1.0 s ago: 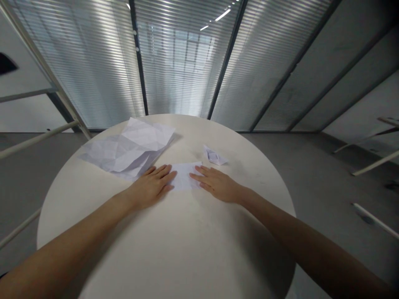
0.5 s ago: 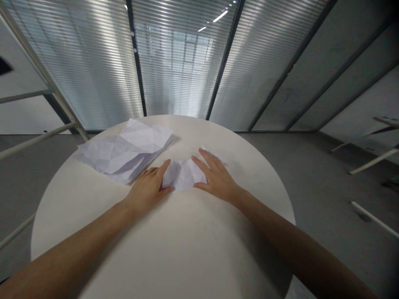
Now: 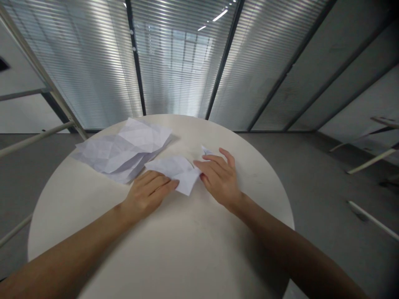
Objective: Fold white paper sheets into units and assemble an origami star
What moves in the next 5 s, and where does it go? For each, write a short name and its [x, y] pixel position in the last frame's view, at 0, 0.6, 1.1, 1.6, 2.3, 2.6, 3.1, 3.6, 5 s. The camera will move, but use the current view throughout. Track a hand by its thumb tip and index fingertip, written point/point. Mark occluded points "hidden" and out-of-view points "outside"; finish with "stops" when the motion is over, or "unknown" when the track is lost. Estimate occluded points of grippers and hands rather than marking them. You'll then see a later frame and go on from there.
white origami paper sheet: [177, 173] [179, 177] [177, 171] [176, 170] [180, 171] [184, 176] [188, 188] [187, 188] [181, 181]
left hand: [169, 186]/[179, 183] [177, 203]/[179, 194] [174, 189]/[169, 193] [175, 191]/[179, 171] [159, 163]/[158, 162] [170, 172]/[165, 163] [169, 227]/[183, 185] [167, 211]/[178, 182] [173, 191]/[183, 183]
right hand: [200, 169]/[194, 164] [204, 194]/[194, 192] [193, 180]/[200, 182] [191, 185]/[193, 170] [201, 168]/[209, 147] [200, 169]/[206, 153] [202, 183]/[193, 167] [216, 188]/[196, 185] [184, 188]/[179, 171]

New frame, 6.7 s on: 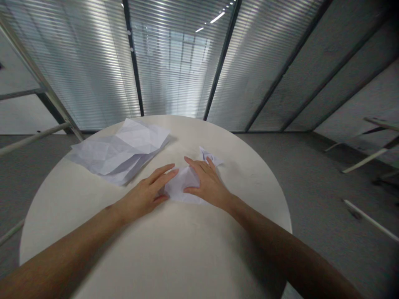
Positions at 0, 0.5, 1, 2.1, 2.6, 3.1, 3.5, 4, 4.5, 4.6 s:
white origami paper sheet: [180, 184] [180, 176] [174, 164] [172, 171] [173, 175] [173, 177] [172, 177] [175, 179] [178, 182] [178, 182]
left hand: [168, 195]/[178, 172] [163, 186]/[174, 176] [163, 186]/[174, 184] [170, 206]/[178, 194] [176, 219]/[184, 199] [160, 217]/[178, 195] [149, 211]/[177, 196] [163, 182]/[166, 169] [178, 201]/[169, 190] [178, 202]/[169, 188]
right hand: [184, 188]/[185, 159] [197, 180]/[193, 186] [200, 187]/[196, 191] [189, 180]/[196, 173] [191, 187]/[189, 183] [183, 199]/[187, 181] [183, 199]/[188, 181] [183, 201]/[188, 181] [186, 193]/[193, 185] [185, 194]/[193, 185]

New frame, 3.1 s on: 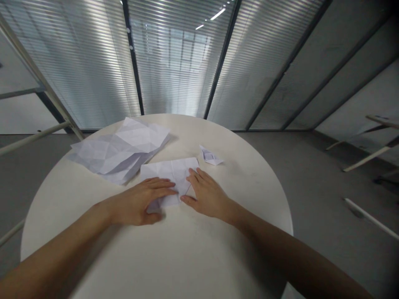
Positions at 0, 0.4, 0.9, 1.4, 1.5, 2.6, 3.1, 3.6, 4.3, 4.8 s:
white origami paper sheet: [173, 176] [172, 176] [175, 178] [178, 181] [178, 181] [178, 182] [178, 182] [180, 190] [183, 204] [184, 202]
left hand: [160, 216]/[178, 194] [149, 210]/[177, 195] [163, 181]/[166, 168] [178, 200]/[169, 189] [178, 201]/[169, 187] [168, 184]/[168, 177] [166, 182]/[161, 185] [170, 188]/[167, 186] [173, 197]/[174, 173] [172, 197]/[172, 182]
right hand: [183, 198]/[188, 180] [183, 198]/[188, 180] [183, 200]/[188, 180] [186, 192]/[193, 184] [185, 193]/[193, 184] [192, 184]/[188, 181] [189, 183]/[191, 183] [190, 189]/[188, 168] [196, 202]/[203, 193] [197, 184]/[198, 188]

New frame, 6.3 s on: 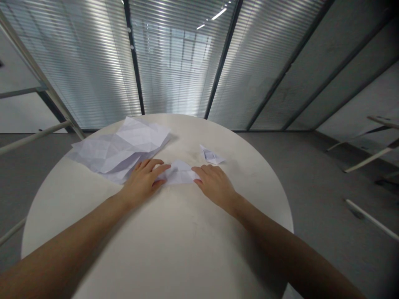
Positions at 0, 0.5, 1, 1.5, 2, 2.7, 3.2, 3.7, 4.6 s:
white origami paper sheet: [180, 174] [181, 171] [183, 173] [182, 173] [170, 151] [175, 179] [187, 174] [195, 173] [179, 183]
left hand: [163, 179]/[170, 168] [161, 187]/[179, 184] [172, 185]/[175, 180] [171, 185]/[174, 177] [168, 169]/[161, 176] [182, 181]/[175, 185] [185, 191]/[182, 191] [180, 192]/[184, 185] [161, 175]/[166, 171]
right hand: [197, 181]/[193, 171] [198, 185]/[185, 179] [204, 182]/[200, 181] [198, 178]/[194, 176] [185, 184]/[186, 174] [174, 196]/[178, 172] [184, 186]/[186, 166] [190, 180]/[192, 183] [197, 177]/[185, 171]

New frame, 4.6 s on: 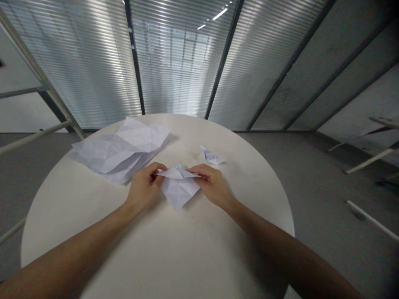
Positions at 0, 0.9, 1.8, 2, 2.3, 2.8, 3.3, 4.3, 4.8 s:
white origami paper sheet: [180, 184] [180, 190] [181, 192] [182, 192] [182, 193] [181, 191] [184, 190] [184, 187] [180, 193]
left hand: [161, 176]/[166, 172] [174, 206]/[177, 194] [166, 203]/[176, 197] [168, 203]/[179, 195] [166, 201]/[175, 200] [166, 202]/[170, 202] [179, 208]/[184, 203] [172, 179]/[171, 163] [173, 188]/[172, 187]
right hand: [198, 178]/[185, 172] [195, 202]/[187, 195] [188, 207]/[191, 199] [188, 208]/[189, 198] [188, 207]/[190, 200] [193, 209]/[182, 211] [197, 200]/[186, 188] [195, 177]/[193, 169] [186, 187]/[185, 179]

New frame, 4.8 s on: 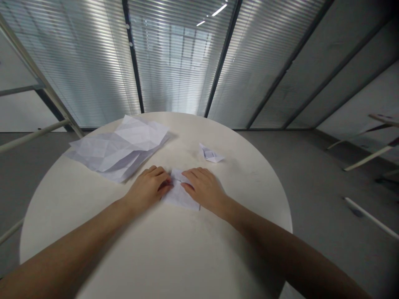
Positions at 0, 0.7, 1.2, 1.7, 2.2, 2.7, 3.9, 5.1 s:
white origami paper sheet: [179, 190] [181, 191] [182, 187] [185, 183] [180, 188] [180, 187] [181, 188] [180, 179]
left hand: [171, 186]/[170, 184] [170, 185]/[175, 182] [176, 197]/[179, 184] [183, 224]/[190, 213] [170, 203]/[179, 192] [169, 202]/[175, 190] [167, 181]/[177, 177] [167, 175]/[168, 173]
right hand: [184, 185]/[184, 177] [191, 184]/[184, 183] [185, 202]/[186, 186] [197, 177]/[189, 176] [190, 191]/[181, 180] [193, 199]/[188, 188] [192, 180]/[192, 173] [192, 172]/[190, 173]

